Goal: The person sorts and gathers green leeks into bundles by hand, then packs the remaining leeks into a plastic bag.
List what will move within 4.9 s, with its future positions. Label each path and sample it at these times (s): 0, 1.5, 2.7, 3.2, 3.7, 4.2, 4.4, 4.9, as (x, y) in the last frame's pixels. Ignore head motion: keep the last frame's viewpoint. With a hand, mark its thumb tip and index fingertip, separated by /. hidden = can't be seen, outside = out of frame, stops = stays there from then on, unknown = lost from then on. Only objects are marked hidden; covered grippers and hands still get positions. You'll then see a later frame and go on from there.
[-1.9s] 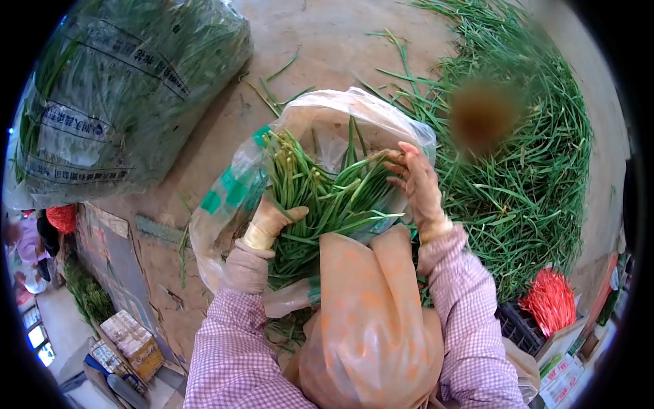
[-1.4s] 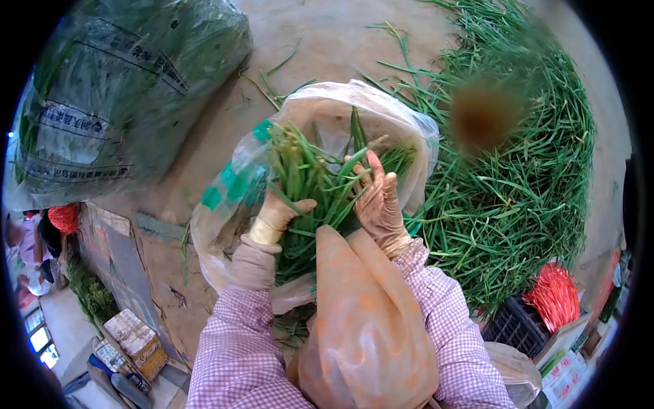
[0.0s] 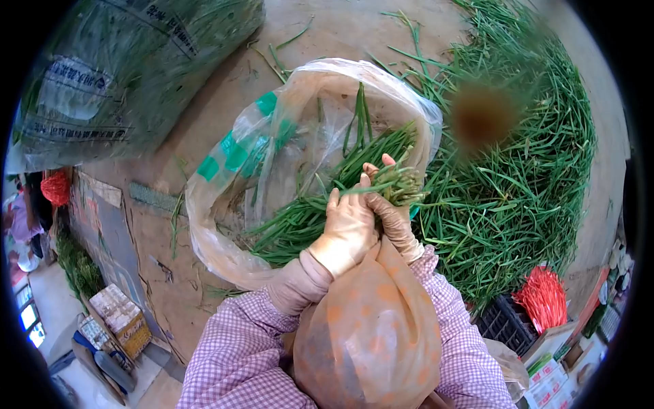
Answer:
bunch of green leeks: (342, 199) outside outside (424, 386) (447, 315) outside outside outside
left hand: (377, 223)/(364, 175) outside outside (476, 398)/(464, 347) (473, 339)/(461, 278) outside outside outside

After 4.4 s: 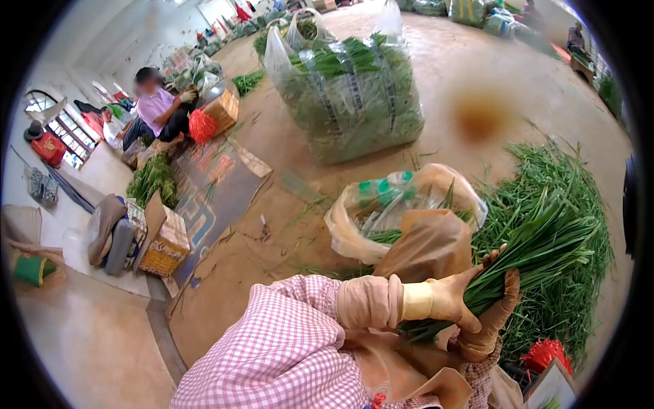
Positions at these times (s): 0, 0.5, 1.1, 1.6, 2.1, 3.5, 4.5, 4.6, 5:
bunch of green leeks: (501, 276) (454, 244) (449, 262) (446, 265) (457, 269) (458, 282) (452, 285) (450, 287) (446, 286)
left hand: (475, 328)/(485, 267) (396, 288)/(422, 270) (397, 288)/(414, 265) (389, 289)/(410, 266) (401, 286)/(419, 264) (401, 288)/(424, 265) (403, 284)/(424, 263) (399, 285)/(422, 265) (393, 288)/(417, 267)
right hand: (516, 270)/(512, 249) (542, 243)/(525, 217) (518, 249)/(521, 239) (554, 239)/(548, 240) (519, 250)/(519, 237) (498, 255)/(506, 247) (543, 265)/(543, 263) (533, 261)/(531, 250) (553, 264)/(548, 260)

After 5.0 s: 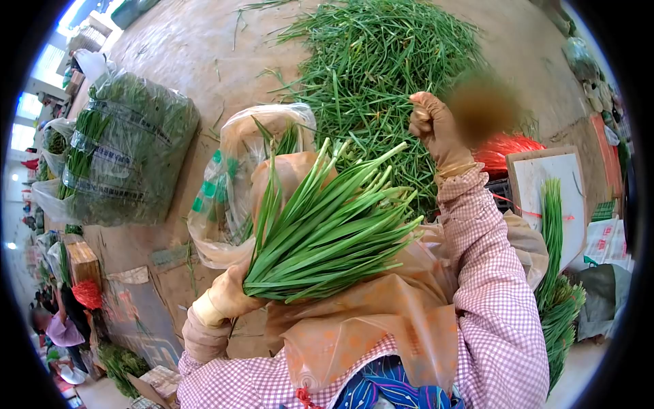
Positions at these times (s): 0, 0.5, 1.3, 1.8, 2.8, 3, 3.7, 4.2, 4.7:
bunch of green leeks: (319, 235) (319, 232) (299, 223) (292, 225) (319, 239) (325, 240) (303, 289) (310, 281) (338, 280)
left hand: (276, 295)/(274, 253) (279, 299)/(281, 257) (273, 310)/(287, 267) (276, 314)/(292, 268) (302, 311)/(285, 265) (306, 315)/(283, 267) (283, 336)/(269, 300) (305, 225)/(278, 183) (339, 193)/(336, 175)
right hand: (412, 98)/(403, 99) (426, 107)/(413, 109) (399, 138)/(387, 124) (392, 206)/(384, 199) (410, 205)/(392, 193) (417, 207)/(373, 199) (371, 190)/(325, 191) (372, 195)/(335, 196) (387, 202)/(331, 197)

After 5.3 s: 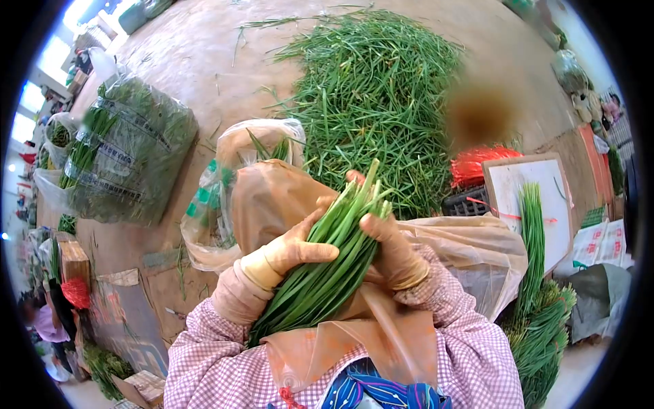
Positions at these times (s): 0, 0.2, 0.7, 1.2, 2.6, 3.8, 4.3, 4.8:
bunch of green leeks: (325, 261) (334, 262) (336, 258) (321, 264) (311, 256) (327, 249) (320, 253) (322, 255)
left hand: (338, 253)/(350, 204) (339, 252)/(361, 213) (332, 235)/(354, 216) (319, 251)/(355, 212) (299, 248)/(327, 208) (310, 248)/(332, 210) (302, 254)/(338, 211) (319, 263)/(337, 210)
right hand: (368, 213)/(354, 172) (408, 170)/(395, 137) (489, 46)/(473, 39) (344, 211)/(336, 203) (366, 222)/(369, 219) (499, 62)/(487, 58) (337, 208)/(323, 202) (360, 201)/(361, 206)

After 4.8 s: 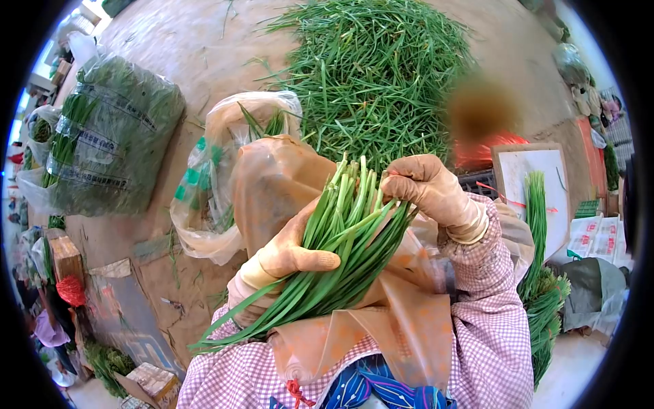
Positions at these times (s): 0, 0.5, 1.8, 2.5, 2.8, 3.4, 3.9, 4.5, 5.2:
bunch of green leeks: (339, 251) (336, 258) (331, 254) (320, 259) (316, 267) (321, 269) (310, 259) (357, 252) (351, 263)
left hand: (341, 263)/(352, 196) (350, 261)/(361, 194) (351, 254)/(360, 197) (299, 214)/(325, 197) (283, 230)/(288, 198) (299, 252)/(299, 238) (315, 223)/(321, 97) (350, 287)/(364, 233) (350, 280)/(361, 232)
right hand: (382, 189)/(381, 193) (354, 189)/(345, 168) (382, 193)/(357, 142) (364, 188)/(348, 138) (363, 191)/(350, 145) (364, 185)/(352, 158) (349, 181)/(351, 160) (420, 177)/(371, 165) (519, 106)/(508, 89)

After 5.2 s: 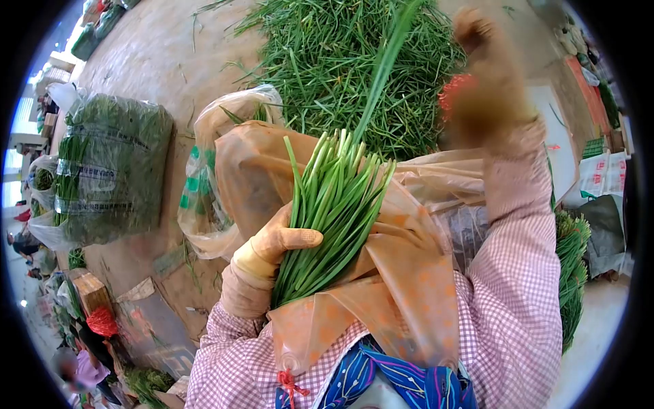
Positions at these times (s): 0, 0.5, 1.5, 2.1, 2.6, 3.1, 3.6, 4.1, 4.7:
bunch of green leeks: (327, 223) (327, 230) (306, 224) (318, 216) (326, 204) (312, 226) (311, 221) (288, 237) (308, 240)
left hand: (322, 237)/(338, 193) (292, 237)/(324, 191) (280, 232)/(302, 199) (332, 239)/(334, 186) (353, 216)/(306, 151) (326, 166)/(322, 158) (323, 178)/(355, 182) (292, 191)/(324, 183) (315, 236)/(341, 194)
right hand: (461, 26)/(448, 15) (329, 176)/(315, 176) (369, 194)/(363, 197) (345, 152)/(323, 128) (339, 145)/(342, 129) (340, 150)/(341, 136) (352, 141)/(336, 138) (330, 188)/(325, 161) (360, 110)/(375, 126)

